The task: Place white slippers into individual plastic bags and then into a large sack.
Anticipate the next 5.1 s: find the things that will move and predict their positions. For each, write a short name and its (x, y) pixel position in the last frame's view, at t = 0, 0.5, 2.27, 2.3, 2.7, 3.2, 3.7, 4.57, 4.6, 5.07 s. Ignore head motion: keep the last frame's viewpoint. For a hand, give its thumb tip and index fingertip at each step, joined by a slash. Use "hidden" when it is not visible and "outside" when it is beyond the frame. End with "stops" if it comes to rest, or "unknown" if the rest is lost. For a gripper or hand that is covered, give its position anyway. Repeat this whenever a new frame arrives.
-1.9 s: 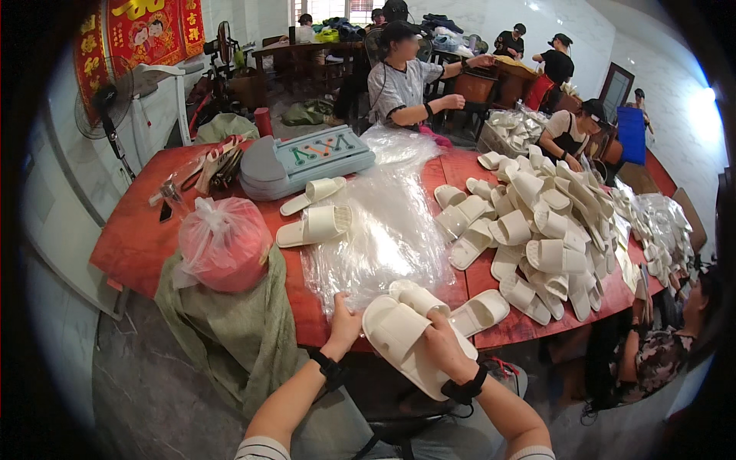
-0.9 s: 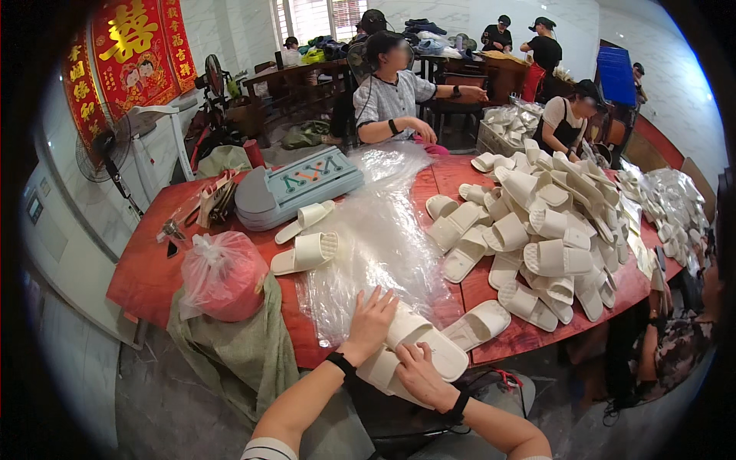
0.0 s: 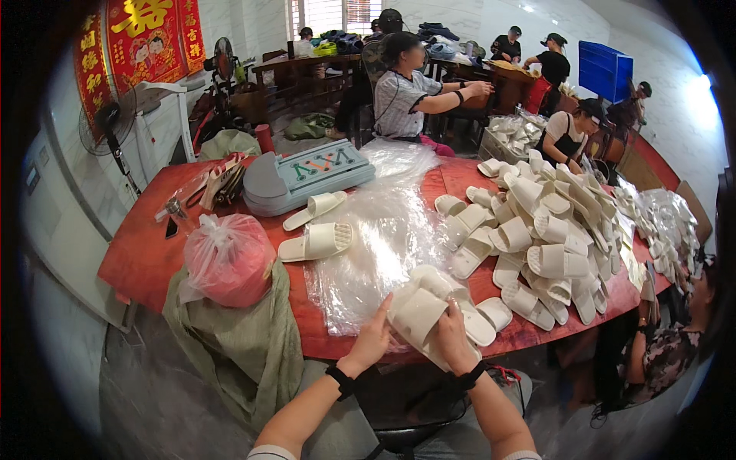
pair of white slippers: (435, 313) (422, 305) (398, 289) (398, 289) (398, 289) (398, 289) (398, 289) (277, 354) (274, 357) (202, 381)
clear plastic bag: (393, 274) (406, 281) (392, 301) (391, 301) (397, 299) (396, 295) (396, 289) (275, 351) (271, 353) (201, 384)
left hand: (387, 326)/(391, 296) (388, 354)/(394, 311) (357, 365)/(376, 344) (356, 365)/(377, 346) (364, 364)/(373, 354) (354, 338)/(357, 341) (364, 341)/(364, 327) (243, 370)/(244, 359) (236, 375)/(236, 364) (187, 405)/(189, 399)
right hand: (436, 320)/(433, 304) (431, 316)/(428, 307) (432, 363)/(423, 352) (440, 369)/(431, 360) (462, 340)/(442, 335) (449, 325)/(449, 327) (447, 306)/(446, 303) (430, 324)/(412, 304) (433, 319)/(414, 301) (415, 326)/(395, 303)

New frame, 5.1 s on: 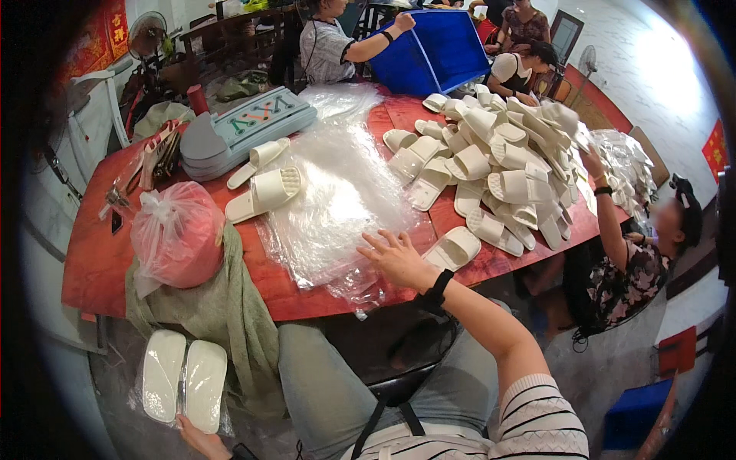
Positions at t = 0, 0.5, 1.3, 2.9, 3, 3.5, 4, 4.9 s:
pair of white slippers: (184, 379) (212, 393) hidden hidden hidden hidden hidden hidden
clear plastic bag: (184, 383) (210, 400) hidden hidden hidden hidden hidden hidden
white slipper: (451, 252) (451, 252) (451, 252) (451, 252) (442, 257) (465, 254) (465, 260) (472, 256)
large green woven sack: (219, 322) (219, 322) (190, 350) (212, 326) stops
left hand: (179, 412)/(179, 403) (194, 414)/(197, 406) (262, 371)/(260, 369) (350, 335)/(340, 286) (354, 330)/(343, 280) (354, 316)/(345, 284) (344, 318)/(354, 287) (329, 297)/(336, 284)
right hand: (385, 267)/(360, 247) (334, 296)/(304, 286) (269, 386)/(260, 382) (415, 266)/(408, 252) (453, 260)/(456, 239) (480, 244)/(487, 228) (478, 250)/(485, 246) (485, 262)/(485, 255)

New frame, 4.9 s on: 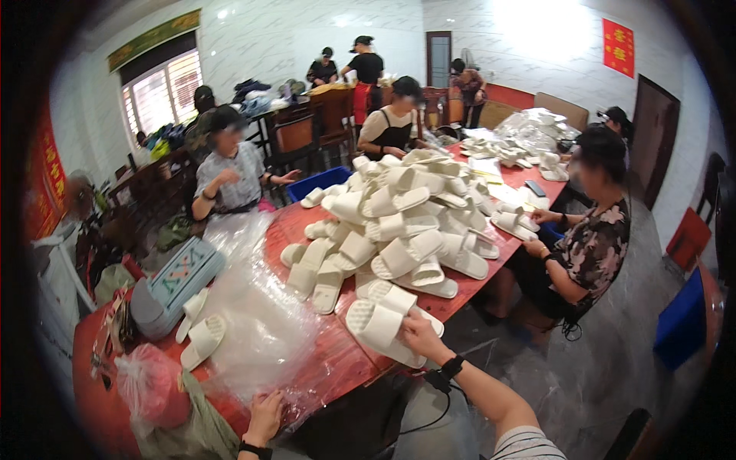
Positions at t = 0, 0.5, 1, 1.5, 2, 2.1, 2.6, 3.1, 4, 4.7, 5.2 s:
white slipper: (383, 332) (344, 412) (310, 441) (298, 431) (281, 400) (270, 387) (275, 360) (259, 368) stops
white slipper: (400, 305) (325, 369) (290, 413) (297, 398) (295, 378) (289, 373) (298, 344) (279, 353) stops
clear plastic bag: (262, 339) (261, 346) (236, 354) (246, 368) (279, 377) (281, 375) (286, 364) (293, 371) (279, 370) (281, 368) (281, 361)
left hand: (282, 408)/(284, 396) (285, 390)/(285, 380) (277, 399)/(278, 399) (321, 410)/(316, 386) (326, 419)/(344, 394) (327, 420)/(346, 397) (330, 427)/(329, 403) (321, 431)/(310, 403) (313, 428)/(299, 400) (303, 447)/(307, 428) (283, 418)/(279, 420)
right hand: (403, 329)/(399, 324) (377, 397)/(363, 392) (349, 426)/(334, 421) (340, 419)/(327, 409) (325, 403)/(315, 391) (312, 394)/(307, 381) (302, 369)/(305, 354) (333, 402)/(312, 380) (368, 396)/(345, 389) (352, 368)/(351, 372) (349, 362)/(353, 357)

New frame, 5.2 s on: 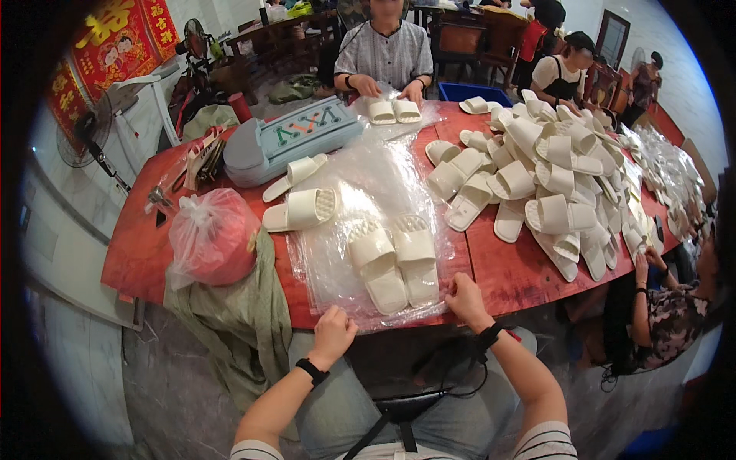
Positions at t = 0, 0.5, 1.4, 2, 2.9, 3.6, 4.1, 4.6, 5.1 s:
white slipper: (377, 266) (377, 266) (226, 349) (183, 384) hidden hidden hidden hidden hidden
white slipper: (416, 259) (416, 259) (248, 383) (203, 393) hidden hidden hidden hidden hidden
clear plastic bag: (393, 267) (394, 267) (256, 350) (219, 391) (229, 374) hidden hidden hidden hidden
large green woven sack: (233, 322) (233, 322) (233, 322) (242, 319) (236, 347) (211, 344) (216, 340) (232, 335) (236, 308)
left hand: (349, 322)/(345, 322) (385, 338)/(384, 310) (234, 379)/(237, 364) (210, 404)/(204, 393) (233, 389)/(227, 389) (157, 311)/(153, 318) (181, 373)/(172, 377) (269, 389)/(258, 369) (257, 386)/(259, 376)
right hand: (446, 293)/(453, 289) (441, 293)/(440, 294) (360, 312)/(350, 289) (291, 355)/(276, 347) (284, 395)/(284, 393) (245, 286)/(239, 284) (292, 365)/(275, 368) (292, 379)/(288, 377) (316, 349)/(294, 348)

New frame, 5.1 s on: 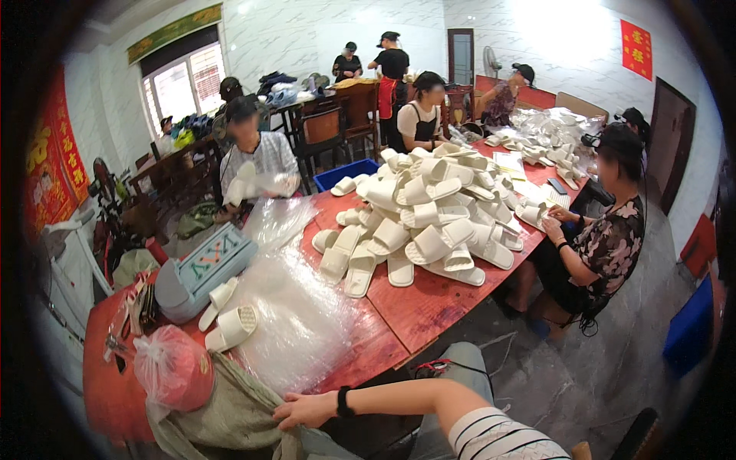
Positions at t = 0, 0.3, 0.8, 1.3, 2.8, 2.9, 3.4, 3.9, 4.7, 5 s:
pair of white slippers: (425, 182) (425, 182) (443, 184) (445, 178) (420, 326) (421, 334) (424, 346) (374, 365) (347, 349) (349, 356)
clear plastic bag: hidden hidden hidden (308, 318) (308, 318) (310, 321) (308, 319) (310, 319) (322, 325) (333, 330)
left hand: outside (254, 442)/(256, 437) (291, 404)/(296, 390) (311, 385)/(303, 367) (325, 384)/(327, 366) (321, 384)/(324, 366) (318, 376)/(316, 358) (302, 355)/(303, 348) (356, 377)/(361, 365) (344, 379)/(339, 356)
right hand: (302, 424)/(283, 429) (377, 272)/(361, 247) (449, 184)/(434, 173) (459, 172)/(454, 167) (429, 329)/(424, 326) (434, 338)/(427, 332) (445, 357)/(435, 346) (416, 384)/(397, 373) (365, 362)/(361, 354) (370, 362)/(367, 355)

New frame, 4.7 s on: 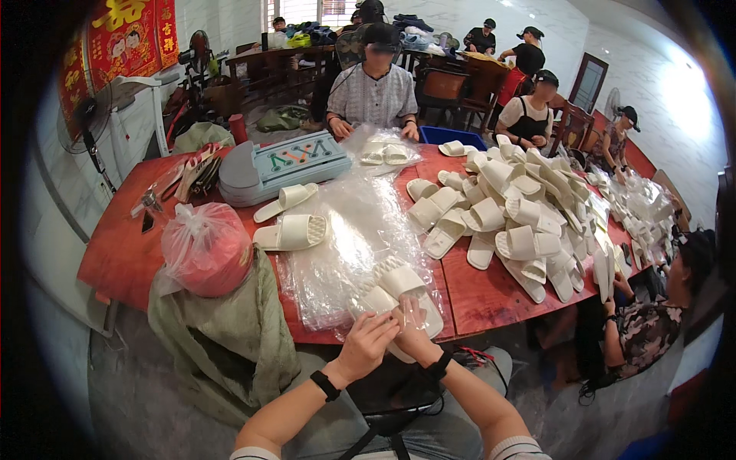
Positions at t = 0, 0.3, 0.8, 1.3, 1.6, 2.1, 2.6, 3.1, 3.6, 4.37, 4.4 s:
pair of white slippers: (398, 306) (401, 314) (441, 302) (459, 285) (477, 288) (477, 288) (477, 288) (477, 288) (477, 288) (422, 344) (407, 347)
clear plastic bag: (374, 270) (379, 279) (425, 317) (437, 305) (444, 307) (445, 309) (445, 309) (447, 298) (453, 310) (403, 348) (387, 350)
left hand: (385, 337)/(396, 327) (370, 334)/(380, 310) (384, 363)/(402, 341) (387, 350)/(393, 329) (380, 344)/(410, 325) (379, 343)/(391, 337) (376, 345)/(382, 341) (383, 325)/(379, 329) (410, 366)/(427, 346) (359, 373)/(361, 359) (349, 373)/(351, 360)
right hand: (393, 323)/(392, 314) (398, 325)/(400, 318) (424, 314)/(427, 310) (423, 306)/(429, 288) (433, 382)/(424, 368) (480, 356)/(462, 341) (470, 372)/(458, 346) (472, 333)/(475, 334) (460, 345)/(460, 349) (415, 379)/(397, 374) (412, 379)/(394, 372)

